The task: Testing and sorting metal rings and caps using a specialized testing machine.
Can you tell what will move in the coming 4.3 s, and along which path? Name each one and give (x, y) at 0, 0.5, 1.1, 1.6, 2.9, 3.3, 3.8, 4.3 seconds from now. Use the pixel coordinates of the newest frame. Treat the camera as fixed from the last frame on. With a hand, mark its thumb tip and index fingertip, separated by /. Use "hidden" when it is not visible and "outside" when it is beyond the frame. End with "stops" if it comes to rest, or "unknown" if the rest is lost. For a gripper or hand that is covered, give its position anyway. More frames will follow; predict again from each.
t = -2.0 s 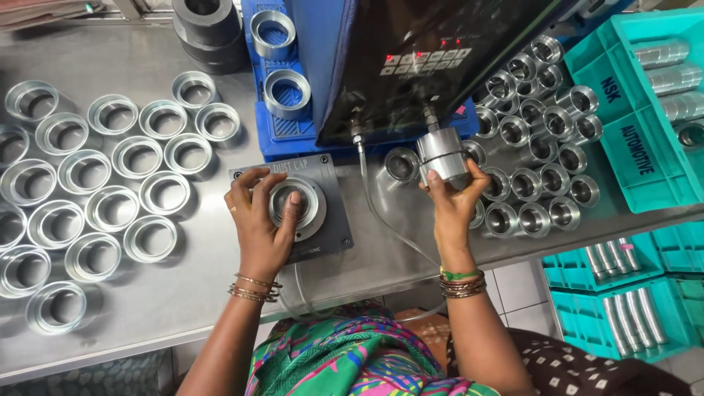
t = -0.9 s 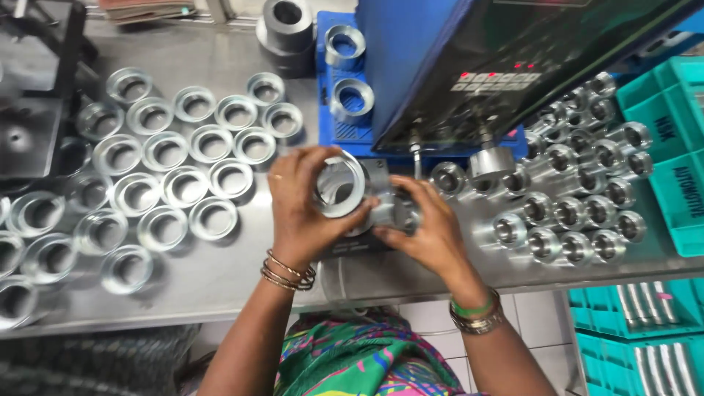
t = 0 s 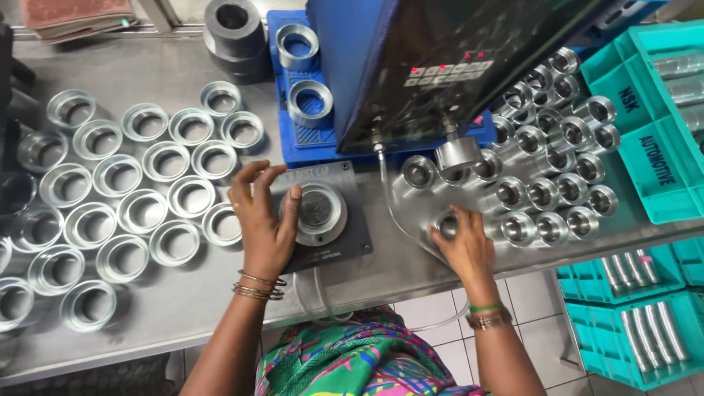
shiny metal ring cap: (316, 209) (316, 211) (326, 211) (225, 252) (213, 255) stops
shiny metal ring cap: (449, 225) (463, 172) (451, 209) (309, 209) (320, 205) (320, 205) (204, 282) (175, 283)
shiny metal ring cap: (418, 172) (418, 172) (418, 172) (418, 172) (466, 171) (456, 211) (307, 206) (317, 204)
left hand: (295, 190)/(281, 169) (304, 194)/(298, 175) (350, 230)/(325, 183) (261, 254)/(224, 226) (321, 200)/(305, 176) (344, 223)/(319, 179) (246, 275)/(198, 255) (217, 280)/(175, 260)
right hand: (431, 234)/(459, 205) (462, 174)/(483, 167) (459, 204)/(457, 186) (322, 227)/(329, 175) (497, 162)/(447, 160) (478, 191)/(451, 187) (296, 229)/(298, 175) (442, 196)/(462, 170)

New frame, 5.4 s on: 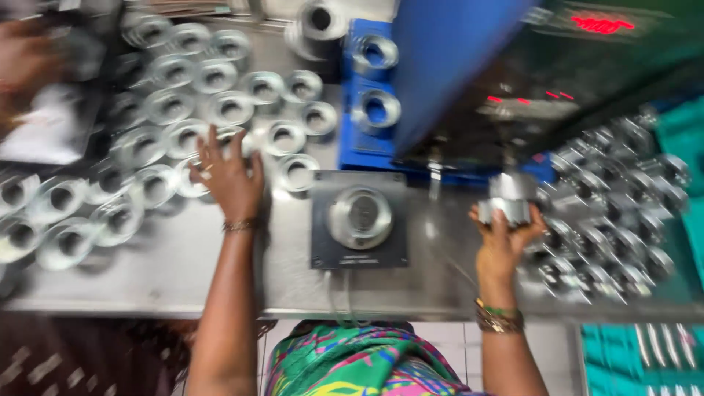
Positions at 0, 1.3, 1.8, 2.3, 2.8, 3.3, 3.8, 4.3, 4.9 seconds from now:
shiny metal ring cap: (360, 215) (365, 211) (370, 211) (244, 222) (233, 206) stops
shiny metal ring cap: (504, 211) (509, 199) (483, 243) (361, 200) stops
bunch of metal ring caps: (594, 253) (594, 253) (594, 253) (594, 253) (563, 253) (562, 248) (469, 237) (461, 240) (461, 240)
left hand: (260, 156)/(246, 138) (359, 200)/(355, 182) (389, 230)/(371, 186) (270, 227)/(239, 204) (569, 293)/(569, 261) (559, 272)/(552, 241) (464, 259)/(474, 226) (613, 186)/(615, 148) (580, 169)/(578, 170)
right hand: (498, 212)/(529, 204) (517, 199)/(529, 186) (476, 241)/(498, 214) (410, 231)/(428, 201) (592, 223)/(625, 216) (568, 230)/(593, 216) (483, 225)/(501, 212) (617, 201)/(638, 181) (584, 267)/(584, 247)

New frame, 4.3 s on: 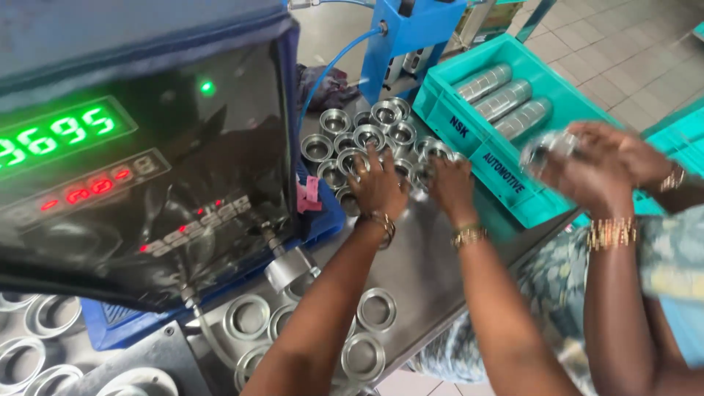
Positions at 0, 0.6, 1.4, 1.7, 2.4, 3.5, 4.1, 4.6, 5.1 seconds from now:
shiny metal ring cap: (132, 389) (132, 389) (132, 389) (132, 389) (132, 389) (132, 389) (132, 389) outside outside
shiny metal ring cap: hidden hidden hidden hidden hidden (403, 309) (400, 301) (392, 291) (313, 261)
left hand: (406, 183)/(386, 151) (380, 178)/(380, 177) (378, 243)/(378, 240) (390, 254)/(385, 250) (426, 258)/(426, 248) outside outside outside/(97, 394) outside/(116, 394)
right hand: (428, 183)/(431, 157) (435, 258)/(424, 242) (408, 309)/(395, 288) (420, 287)/(412, 266) (448, 258)/(454, 247) (394, 337)/(400, 298) (404, 332)/(406, 282) (385, 311)/(389, 276) (298, 291)/(328, 250)

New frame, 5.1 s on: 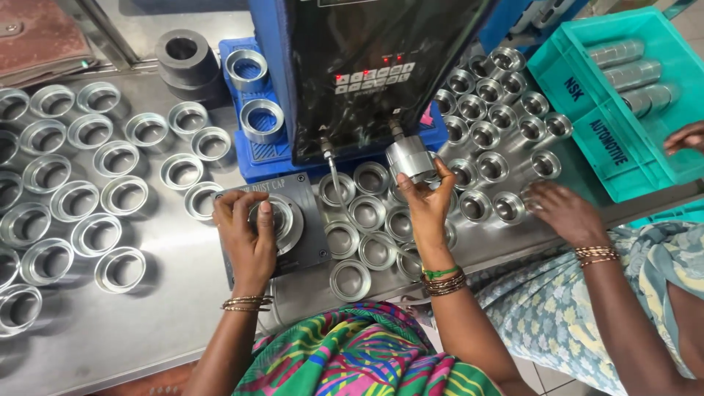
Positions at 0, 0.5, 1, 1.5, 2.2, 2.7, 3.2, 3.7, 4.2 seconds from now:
shiny metal ring cap: (269, 220) (273, 223) (252, 213) (193, 274) (161, 268) stops
shiny metal ring cap: (414, 166) (413, 162) (351, 216) (280, 221) (279, 226) (275, 226) (272, 226) (271, 228) (269, 230)
shiny metal ring cap: (350, 279) (350, 279) (350, 279) (350, 279) (354, 284) (349, 284) (338, 285) (419, 182) (415, 175)
left hand: (268, 203)/(264, 197) (277, 212)/(265, 202) (289, 226)/(246, 190) (223, 275)/(187, 256) (268, 218)/(247, 199) (270, 218)/(253, 203) (266, 220)/(251, 204) stops
right hand: (402, 179)/(432, 159) (400, 171)/(432, 150) (347, 227)/(365, 188) (309, 262)/(323, 218) (339, 303)/(356, 260) (335, 300)/(360, 263) (334, 299)/(350, 252) (407, 190)/(436, 173) (405, 186)/(434, 171)

